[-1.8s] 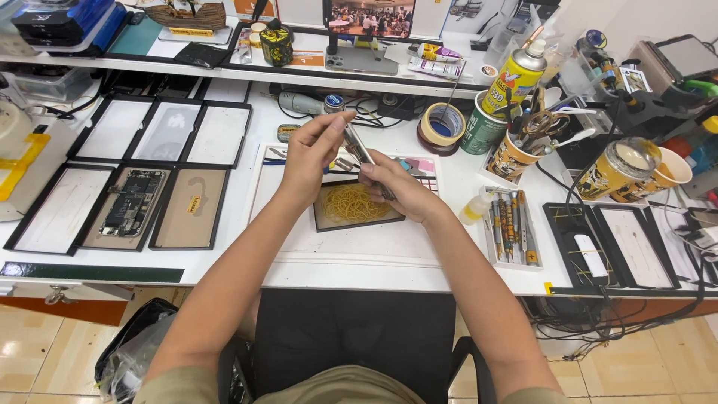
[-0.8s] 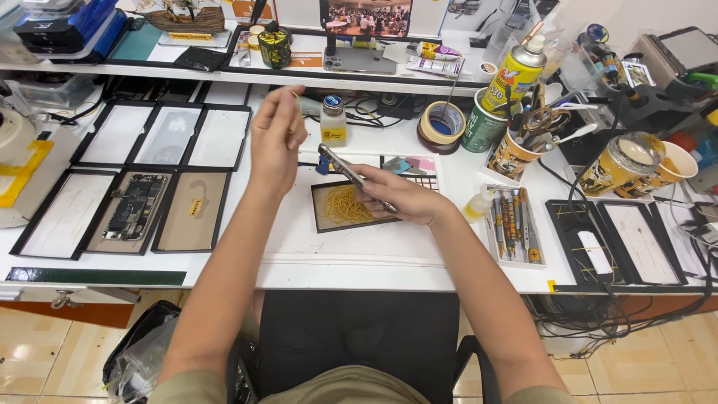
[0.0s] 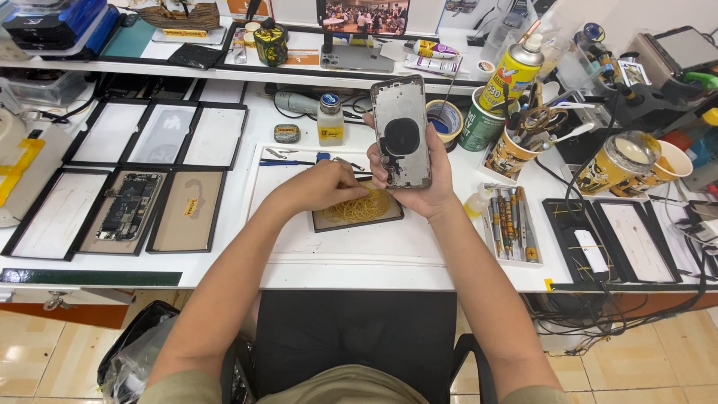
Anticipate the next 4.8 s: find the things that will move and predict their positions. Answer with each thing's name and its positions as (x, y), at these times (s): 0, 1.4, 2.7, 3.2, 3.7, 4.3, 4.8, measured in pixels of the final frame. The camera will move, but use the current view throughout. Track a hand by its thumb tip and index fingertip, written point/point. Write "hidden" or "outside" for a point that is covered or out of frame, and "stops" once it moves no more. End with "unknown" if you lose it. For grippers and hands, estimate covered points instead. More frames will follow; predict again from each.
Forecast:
rose-gold phone housing: (402, 132) (364, 143) (368, 156) (368, 156) (369, 158) (371, 156) (378, 126)
left hand: (363, 195)/(365, 193) (366, 171)/(367, 165) (353, 138)/(384, 175) (353, 134)/(386, 171) (369, 148)/(392, 180) (377, 169)/(368, 165) (358, 136)/(344, 105)
right hand: (430, 121)/(368, 120) (422, 118)/(383, 136) (401, 132)/(394, 154) (399, 131)/(393, 154) (397, 128)/(388, 150) (385, 147)/(388, 106) (410, 126)/(413, 107)

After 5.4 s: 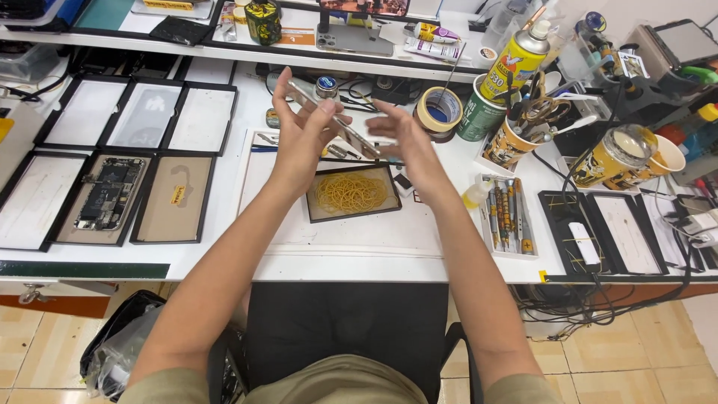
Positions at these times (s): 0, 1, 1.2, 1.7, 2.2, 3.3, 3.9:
rose-gold phone housing: (333, 120) (323, 153) (331, 161) (338, 162) (340, 167) (332, 162) (327, 162)
small dark scraper blade: (403, 182) (405, 154) (407, 134) (383, 122) (364, 146) hidden hidden
left hand: (330, 103)/(292, 73) (327, 99)/(349, 85) (335, 105)/(359, 93) (351, 111)/(363, 113) (354, 121)/(363, 129) (343, 116)/(351, 126) (338, 116)/(345, 122)
right hand: (406, 121)/(377, 109) (404, 163)/(405, 156) (405, 134)/(403, 132) (396, 123)/(383, 123) (369, 147)/(368, 138) (323, 185)/(313, 172) (324, 182)/(313, 168)

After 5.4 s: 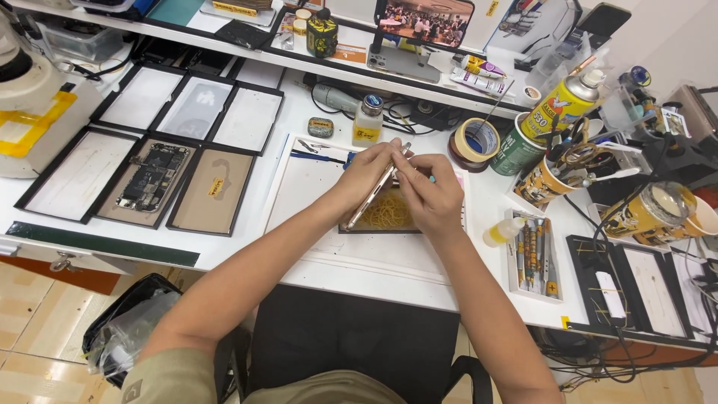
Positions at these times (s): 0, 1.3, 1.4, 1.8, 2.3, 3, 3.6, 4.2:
rose-gold phone housing: (378, 186) (379, 187) (378, 187) (383, 194) (386, 199) (382, 193) (382, 196) (378, 189)
left hand: (402, 138)/(410, 150) (396, 138)/(403, 143) (396, 137)/(404, 143) (408, 148)/(419, 161) (420, 160)/(430, 184) (408, 145)/(416, 154) (406, 149)/(416, 157) (395, 142)/(401, 149)
right hand: (394, 175)/(390, 163) (387, 201)/(379, 189) (387, 198)/(377, 188) (377, 208)/(367, 194) (387, 205)/(377, 191) (408, 188)/(401, 172) (409, 187)/(405, 172) (389, 202)/(381, 189)

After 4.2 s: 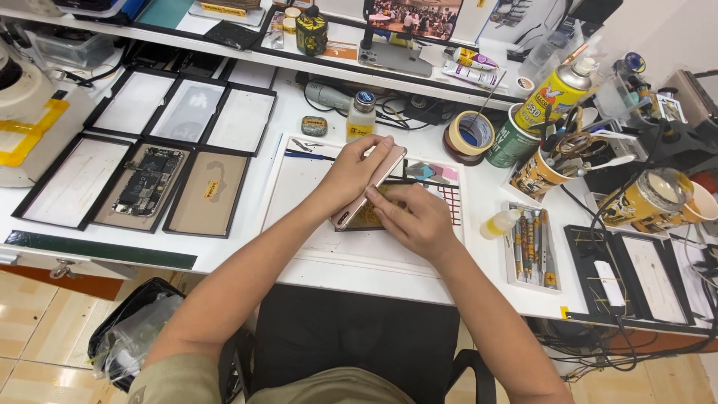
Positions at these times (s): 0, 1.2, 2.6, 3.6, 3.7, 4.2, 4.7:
left hand: (386, 139)/(394, 145) (375, 135)/(379, 142) (381, 137)/(387, 147) (402, 149)/(417, 163) (401, 146)/(415, 162) (381, 136)/(387, 143) (375, 132)/(382, 140)
right hand: (381, 199)/(373, 186) (370, 207)/(361, 198) (364, 209)/(355, 197) (372, 204)/(362, 193) (374, 199)/(370, 189) (370, 205)/(361, 194) (362, 218)/(348, 208)

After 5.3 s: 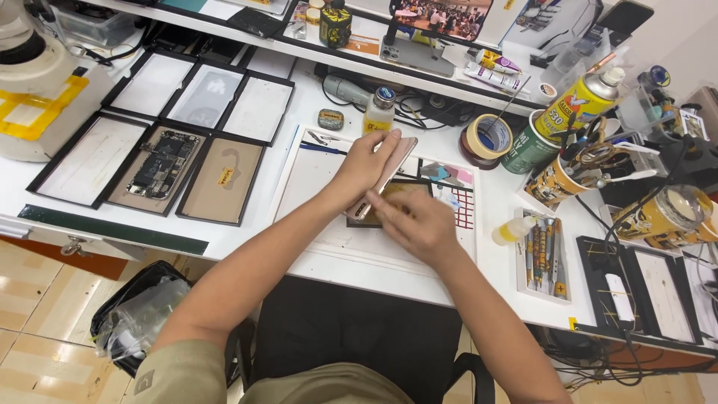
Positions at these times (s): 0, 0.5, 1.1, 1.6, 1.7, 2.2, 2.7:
left hand: (396, 130)/(401, 139) (398, 131)/(402, 141) (408, 141)/(426, 159) (417, 161)/(435, 170) (414, 154)/(435, 170) (409, 146)/(429, 165) (409, 147)/(424, 164)

